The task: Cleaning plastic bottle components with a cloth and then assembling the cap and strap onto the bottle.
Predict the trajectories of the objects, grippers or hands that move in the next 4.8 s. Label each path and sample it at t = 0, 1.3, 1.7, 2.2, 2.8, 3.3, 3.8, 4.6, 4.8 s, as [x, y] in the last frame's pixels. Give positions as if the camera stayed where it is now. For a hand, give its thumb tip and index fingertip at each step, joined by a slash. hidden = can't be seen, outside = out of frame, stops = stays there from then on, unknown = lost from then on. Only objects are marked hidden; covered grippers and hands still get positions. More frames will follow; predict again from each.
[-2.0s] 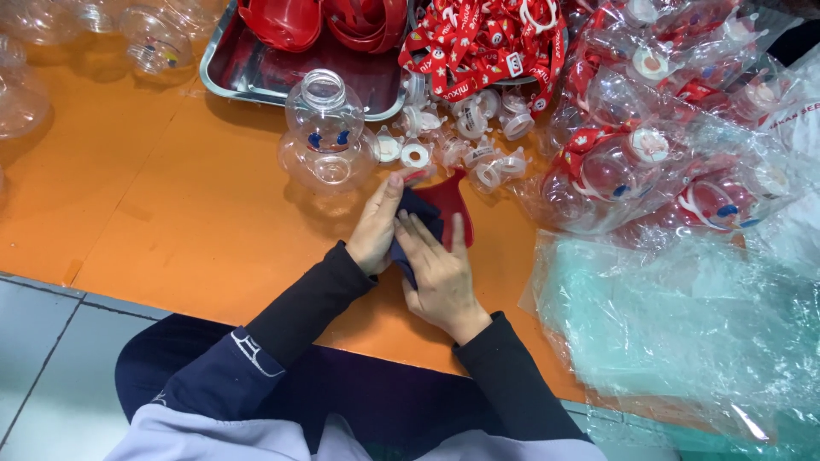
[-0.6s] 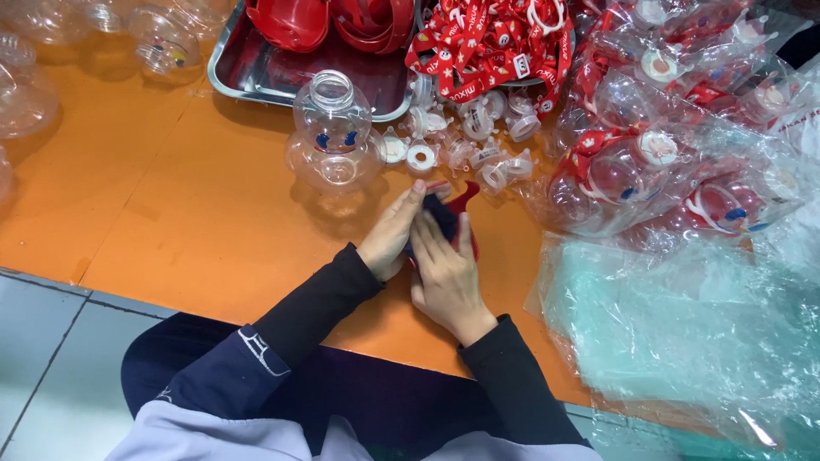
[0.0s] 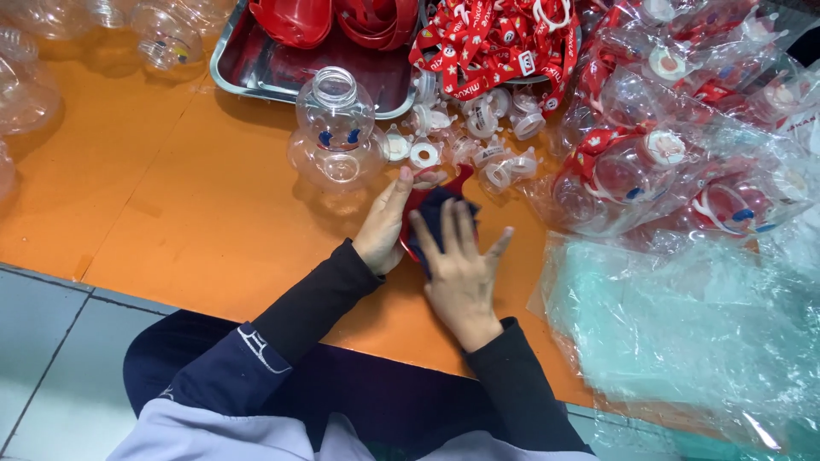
dark blue cloth: [439, 218] [460, 227] [457, 223] [502, 213] [471, 218] [462, 219] [429, 253] [439, 212] [416, 238]
red plastic cape collar: [423, 205] [449, 188] [440, 186] [437, 202] [434, 228] [431, 225] [451, 217] [464, 206] [445, 208]
left hand: [407, 167]/[435, 174] [457, 229]/[445, 152] [441, 200]/[436, 154] [426, 179]/[436, 161] [438, 195]/[450, 208] [435, 195]/[448, 217] [436, 180]/[449, 208] [432, 174]/[448, 197] [434, 171]/[456, 191]
right hand: [439, 271]/[412, 215] [463, 238]/[455, 218] [471, 252]/[447, 208] [500, 222]/[510, 190] [482, 259]/[466, 198] [477, 247]/[454, 200] [435, 279]/[419, 234] [423, 241]/[425, 203] [402, 266]/[404, 219]

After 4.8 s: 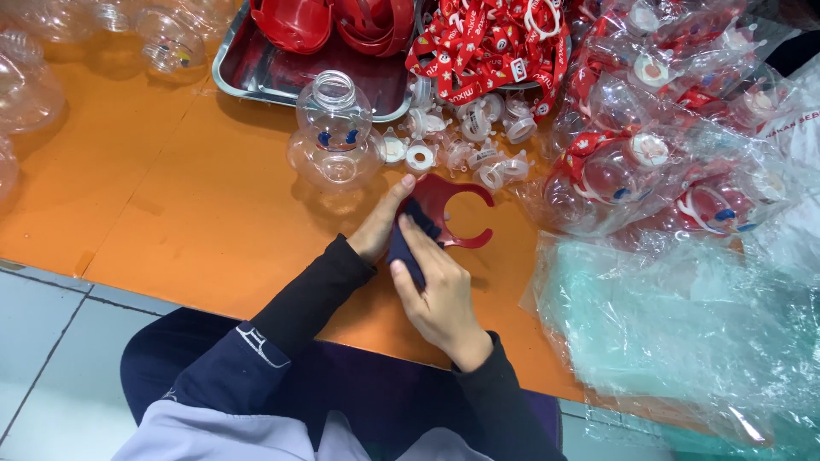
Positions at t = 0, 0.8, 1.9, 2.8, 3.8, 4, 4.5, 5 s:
dark blue cloth: [410, 237] [519, 207] [455, 134] stops
red plastic cape collar: [438, 207] [414, 192] [412, 190] [464, 197] [453, 178] [456, 172] [489, 189] [459, 181]
clear snowman bottle: [336, 133] [336, 133] [336, 133] [334, 139] [433, 234] [432, 230] [429, 225] [439, 239]
left hand: [427, 171]/[448, 192] [382, 155]/[421, 159] [364, 175]/[390, 146] [358, 174]/[302, 120] [423, 281]/[400, 205] [423, 276]/[400, 200] [424, 278]/[422, 170] [423, 299]/[444, 175]
right hand: [396, 263]/[399, 218] [553, 218]/[545, 192] [466, 208]/[451, 195] [506, 204]/[503, 209] [490, 203]/[502, 187] [485, 200]/[503, 182] [519, 202]/[524, 190] [479, 197]/[483, 190]

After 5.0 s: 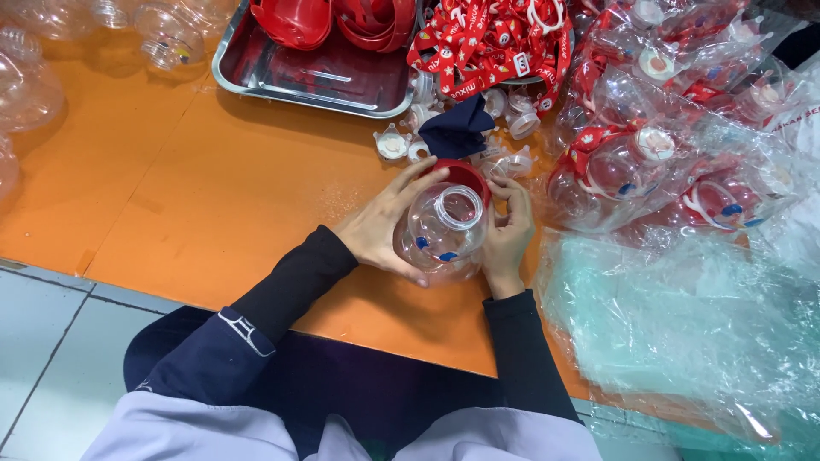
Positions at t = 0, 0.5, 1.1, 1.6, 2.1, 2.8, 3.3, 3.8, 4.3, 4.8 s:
red plastic cape collar: [463, 175] [450, 171] [448, 172] [447, 172] [445, 172] [442, 173] [443, 174] [443, 175] [444, 175] [418, 203]
clear snowman bottle: [442, 233] [438, 229] [439, 228] [441, 227] [439, 225] [439, 226] [438, 227] [439, 228] [438, 225] [437, 213]
left hand: [427, 293]/[447, 169] [430, 281]/[437, 183] [439, 277]/[436, 189] [442, 278]/[432, 194] [442, 275]/[426, 198] [445, 275]/[421, 206] [443, 275]/[421, 207] [444, 270]/[419, 208] [442, 268]/[418, 206] [444, 257]/[397, 154]
right hand: [483, 192]/[487, 184] [491, 214]/[465, 183] [474, 197]/[485, 168] [484, 197]/[474, 166] [487, 202]/[473, 171] [491, 204]/[469, 183] [486, 206]/[467, 188] [485, 196]/[469, 186] [482, 198]/[476, 173] [481, 205]/[466, 184]

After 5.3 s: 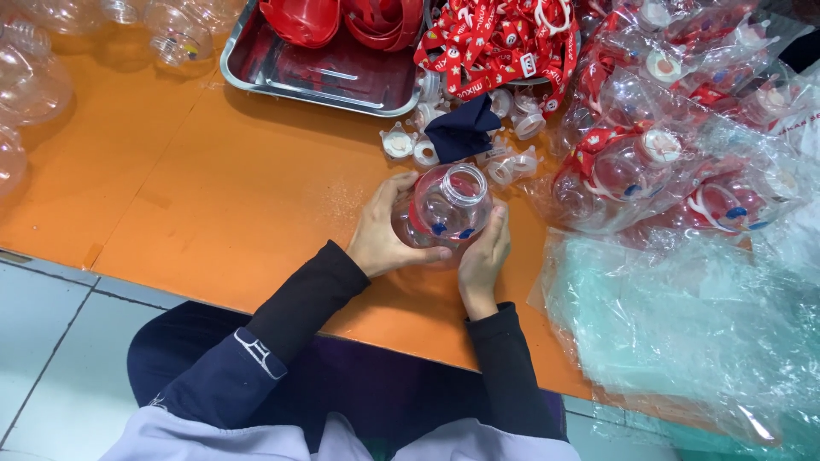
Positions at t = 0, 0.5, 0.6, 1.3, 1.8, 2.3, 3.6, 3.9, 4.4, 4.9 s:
dark blue cloth: [461, 129] [461, 129] [461, 129] [461, 129] [461, 129] [461, 129] [332, 157] [312, 161] stops
red plastic cape collar: [424, 205] [446, 239] [448, 241] [442, 237] [428, 215] stops
clear snowman bottle: [443, 214] [441, 230] [442, 233] [440, 226] [446, 218] [449, 220] [447, 216] stops
white crown bottle cap: [397, 143] [397, 143] [397, 143] [397, 143] [397, 143] [397, 143] [397, 143] [397, 143] [397, 146] [433, 124]
left hand: [447, 258]/[417, 181] [426, 267]/[424, 191] [429, 267]/[427, 192] [438, 261]/[426, 184] [447, 257]/[422, 176] [447, 153]/[439, 105] [341, 174]/[328, 163] [423, 258]/[428, 170] [396, 163]/[394, 146] [434, 145]/[425, 125]
right hand: [506, 206]/[473, 198] [484, 188]/[454, 188] [485, 192]/[457, 194] [488, 202]/[470, 220] [500, 223]/[480, 187] [489, 238]/[490, 188] [478, 234]/[486, 186] stops

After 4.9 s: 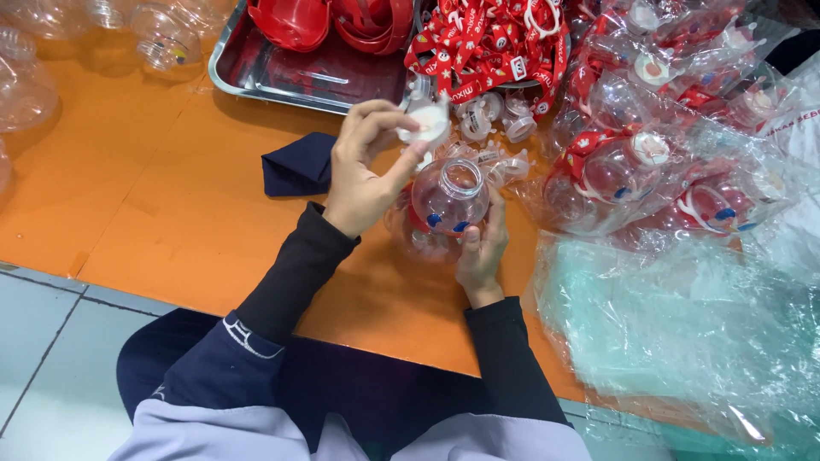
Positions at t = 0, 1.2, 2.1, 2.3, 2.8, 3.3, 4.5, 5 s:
white crown bottle cap: [424, 124] [464, 168] [462, 173] [464, 173] [465, 172] [465, 172] [459, 164] [466, 169]
left hand: [425, 145]/[416, 125] [472, 203]/[466, 126] [462, 233]/[450, 153] [466, 234]/[453, 156] [465, 230]/[453, 156] [465, 231]/[455, 155] [464, 225]/[442, 155] [473, 242]/[456, 151]
right hand: [473, 229]/[478, 183] [471, 229]/[479, 182] [490, 203]/[532, 148] [440, 203]/[463, 125] [469, 199]/[438, 140] [448, 192]/[462, 138] [416, 165]/[489, 167] [444, 189]/[457, 145]

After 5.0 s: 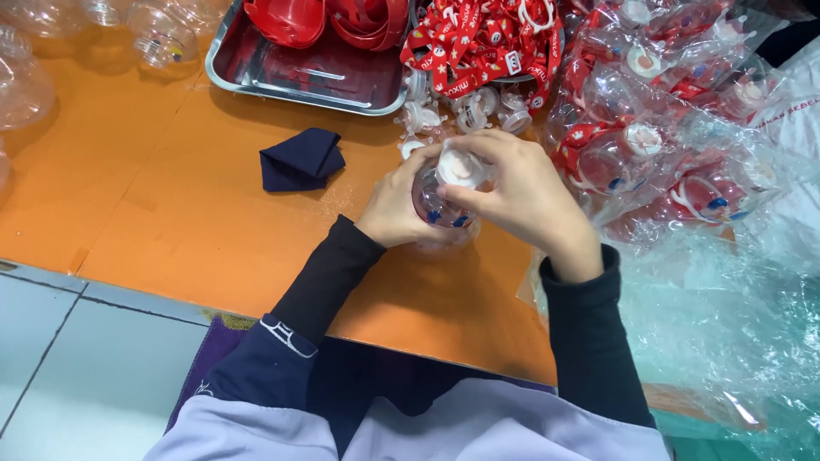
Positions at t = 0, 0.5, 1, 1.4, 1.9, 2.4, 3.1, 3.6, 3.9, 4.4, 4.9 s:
right hand: [438, 186]/[451, 142] [425, 167]/[486, 160] [452, 202]/[441, 131] [431, 167]/[489, 153] [452, 204]/[455, 131] [443, 182]/[479, 164] [458, 208]/[454, 126] [424, 189]/[484, 158] [459, 206]/[455, 128] [448, 195]/[451, 145] [459, 193]/[455, 164]

